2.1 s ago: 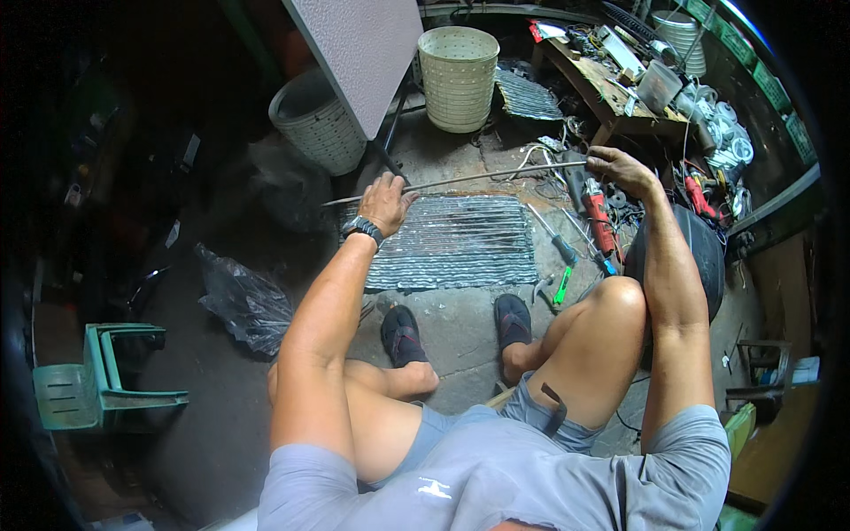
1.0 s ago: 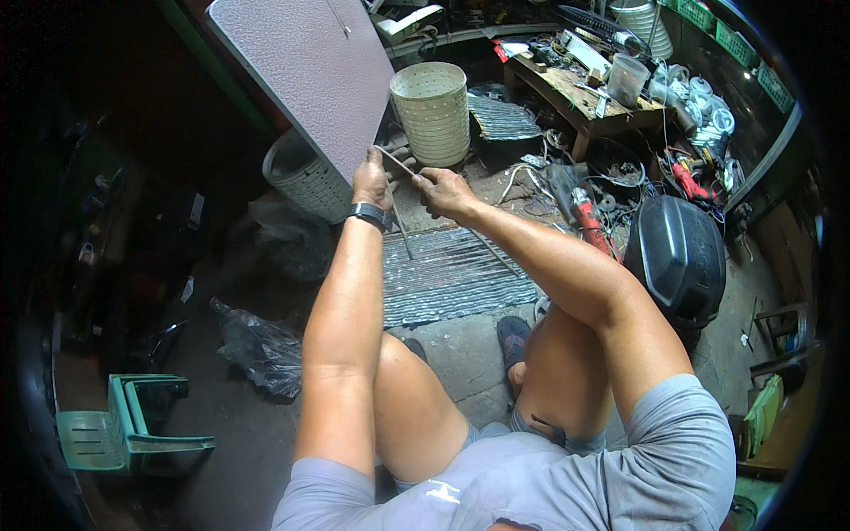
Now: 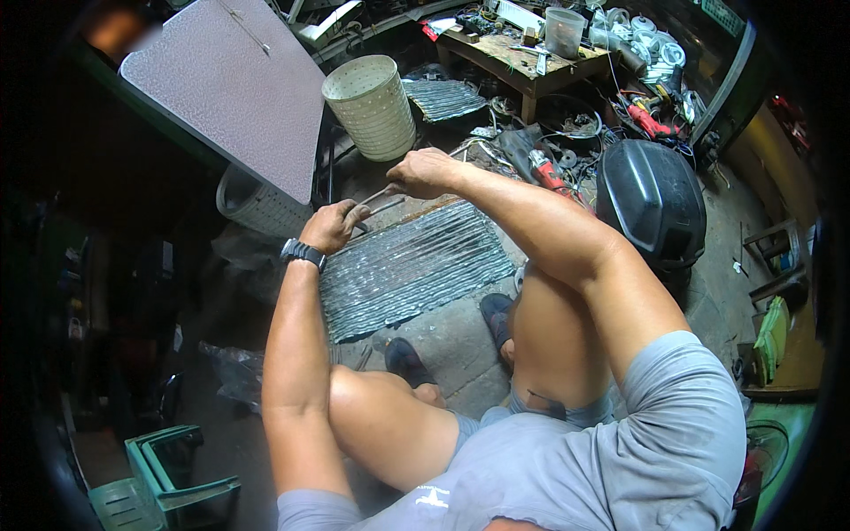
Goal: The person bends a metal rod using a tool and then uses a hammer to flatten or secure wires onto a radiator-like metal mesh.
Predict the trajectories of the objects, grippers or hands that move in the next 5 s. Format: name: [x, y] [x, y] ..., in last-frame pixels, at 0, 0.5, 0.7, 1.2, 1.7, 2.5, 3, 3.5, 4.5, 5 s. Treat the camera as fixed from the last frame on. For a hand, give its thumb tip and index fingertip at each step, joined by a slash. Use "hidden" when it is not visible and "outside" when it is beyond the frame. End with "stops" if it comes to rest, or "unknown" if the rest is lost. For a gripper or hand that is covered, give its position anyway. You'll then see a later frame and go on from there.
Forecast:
thin copper tube: [380, 200] [390, 193] [383, 186] [374, 165] [341, 187] [340, 360] [334, 370] hidden hidden hidden
thin copper tube: hidden hidden hidden hidden hidden hidden hidden [418, 268] [425, 264] [400, 254]
left hand: [364, 209]/[355, 214] [380, 211]/[365, 216] [374, 201]/[359, 215] [379, 170]/[389, 182] [352, 196]/[347, 206] [350, 376]/[336, 369] [406, 325]/[400, 304] [412, 323]/[402, 301] [453, 299]/[451, 277] [399, 309]/[375, 303]
right hand: [390, 193]/[397, 185] [405, 182]/[423, 174] [403, 180]/[422, 174] [372, 137]/[371, 163] [355, 166]/[359, 180] [502, 249]/[494, 242] [495, 248]/[488, 245] [491, 237]/[488, 235] [478, 226]/[483, 222] [452, 205]/[456, 200]

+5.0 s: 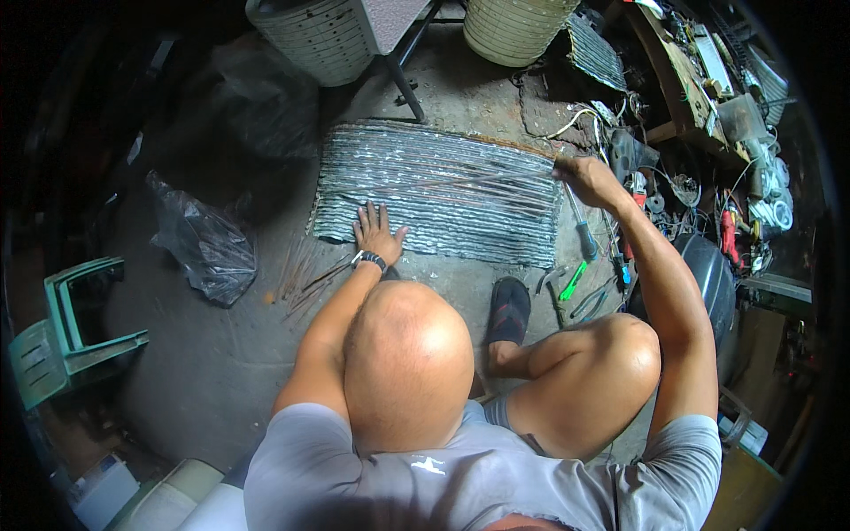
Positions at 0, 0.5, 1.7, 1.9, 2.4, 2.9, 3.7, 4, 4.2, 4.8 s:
thin copper tube: [454, 179] [425, 116] [515, 56] [475, 39] [432, 91] [547, 112] [567, 62] [535, 102] [493, 108] [300, 235]
left hand: [405, 227]/[380, 204] [393, 221]/[379, 201] [413, 18]/[386, 39] outside [225, 20]/[290, 19] [489, 122]/[475, 78] [507, 72]/[490, 84] [525, 36]/[504, 46] [486, 42]/[492, 67] [302, 233]/[293, 228]
right hand: [555, 173]/[558, 168] [586, 91]/[570, 67] [548, 93]/[546, 91] [491, 75]/[488, 80] [446, 112]/[461, 122] [534, 107]/[543, 102] [584, 59]/[536, 72] [591, 35]/[515, 51] [552, 36]/[481, 51] [561, 230]/[557, 212]

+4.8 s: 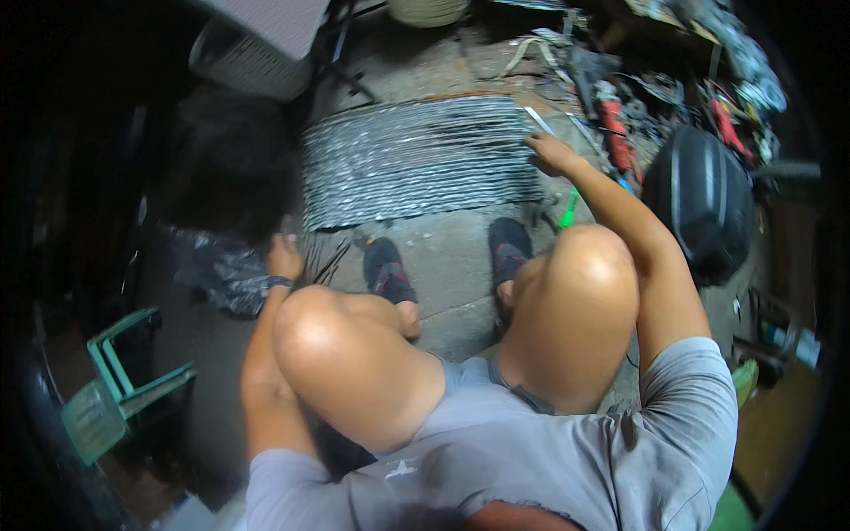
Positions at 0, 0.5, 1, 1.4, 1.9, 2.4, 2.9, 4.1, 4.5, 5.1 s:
thin copper tube: [288, 236] [293, 264] hidden hidden hidden hidden hidden hidden hidden hidden
thin copper tube: hidden hidden [414, 145] [418, 140] [420, 144] [393, 138] [381, 130] [433, 24] [449, 6] [326, 56]
left hand: [291, 234]/[283, 233] [382, 226]/[387, 197] [410, 209]/[411, 181] [434, 202]/[446, 166] [438, 202]/[444, 177] [413, 187]/[381, 165] [373, 190]/[332, 188] [355, 73]/[339, 76] [352, 43]/[329, 59] [203, 21]/[242, 20]
right hand: [532, 159]/[522, 142] [508, 148]/[502, 141] [509, 134]/[508, 134] [509, 127]/[509, 123] [502, 123]/[507, 115] [495, 109]/[497, 105] [493, 94]/[494, 92] [618, 39]/[628, 44] [496, 13]/[508, 10] [343, 71]/[351, 73]

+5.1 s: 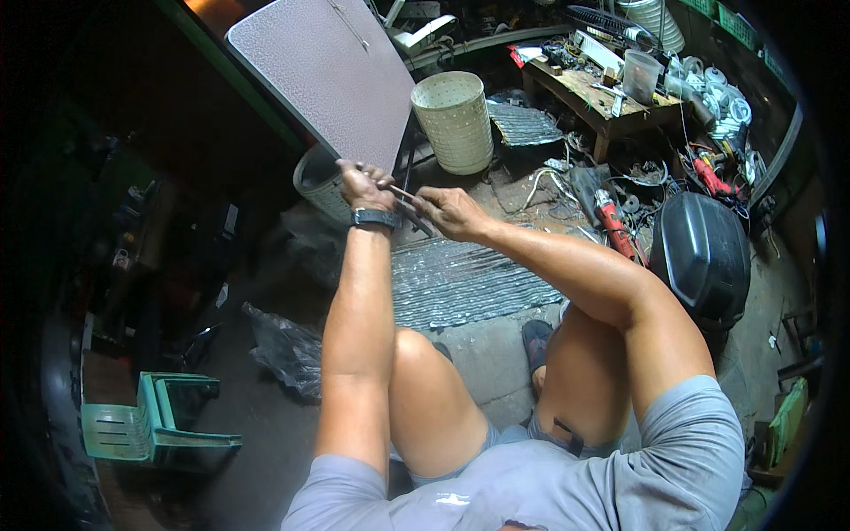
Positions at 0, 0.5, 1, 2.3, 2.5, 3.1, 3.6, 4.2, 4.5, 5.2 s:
thin copper tube: [405, 195] [422, 189] [448, 203] [439, 197] [371, 192] [371, 357] [370, 360] hidden hidden hidden
thin copper tube: hidden hidden hidden hidden hidden hidden [466, 272] [461, 265] [455, 267] [454, 200]
left hand: [331, 159]/[355, 165] [384, 173]/[348, 150] [436, 212]/[421, 218] [413, 165]/[445, 173] [380, 179]/[396, 201] [376, 360]/[368, 362] [470, 313]/[461, 289] [469, 311]/[455, 287] [447, 311]/[422, 297] [420, 266]/[396, 247]
right hand: [414, 205]/[418, 207] [434, 196]/[443, 196] [458, 195]/[468, 192] [442, 151]/[442, 167] [450, 174]/[456, 176] [535, 268]/[526, 259] [533, 258]/[529, 257] [524, 238]/[523, 238] [511, 234]/[517, 234] [535, 170]/[541, 165]

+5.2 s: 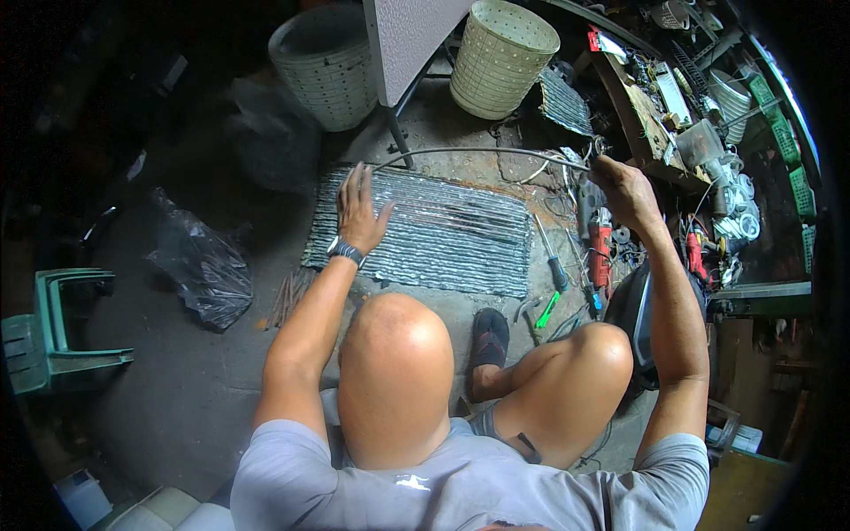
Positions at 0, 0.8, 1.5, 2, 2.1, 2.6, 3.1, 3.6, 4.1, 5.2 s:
thin copper tube: [471, 149] [508, 117] [410, 123] [479, 142] [483, 141] [485, 123] [459, 113] [438, 89] [330, 219] hidden
left hand: [385, 205]/[363, 172] [431, 110]/[404, 109] [269, 53]/[324, 64] [467, 159]/[448, 131] [464, 158]/[437, 144] [484, 134]/[452, 134] [441, 78]/[453, 109] [423, 40]/[444, 77] [328, 218]/[319, 207] [397, 274]/[404, 242]
right hand: [592, 174]/[598, 172] [544, 129]/[551, 132] [440, 149]/[446, 151] [499, 148]/[507, 147] [506, 148]/[516, 148] [508, 133]/[510, 144] [482, 139]/[464, 155] [455, 114]/[460, 130] [502, 240]/[498, 219] [509, 219]/[509, 219]

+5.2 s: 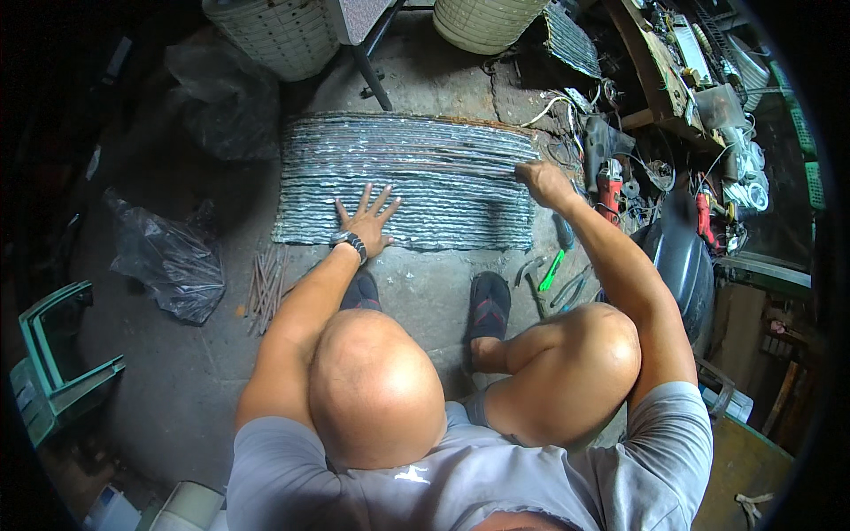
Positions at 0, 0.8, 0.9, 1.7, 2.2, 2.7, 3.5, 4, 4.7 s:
thin copper tube: [425, 170] [420, 138] [409, 134] [508, 98] [582, 78] [531, 67] [450, 73] [533, 92] [554, 89]
left hand: [392, 238]/[398, 200] [367, 206]/[351, 179] [352, 195]/[326, 174] [349, 136]/[319, 101] [461, 51]/[431, 41] [405, 43]/[366, 47] outside [499, 66]/outside [534, 94]/[499, 92]
right hand: [520, 174]/[520, 173] [525, 120]/[529, 118] [525, 118]/[530, 116] [661, 145]/[662, 138] [647, 141]/[655, 134] [608, 117]/[602, 113] [493, 111]/[491, 118] [546, 110]/[547, 111] [563, 90]/[563, 99]

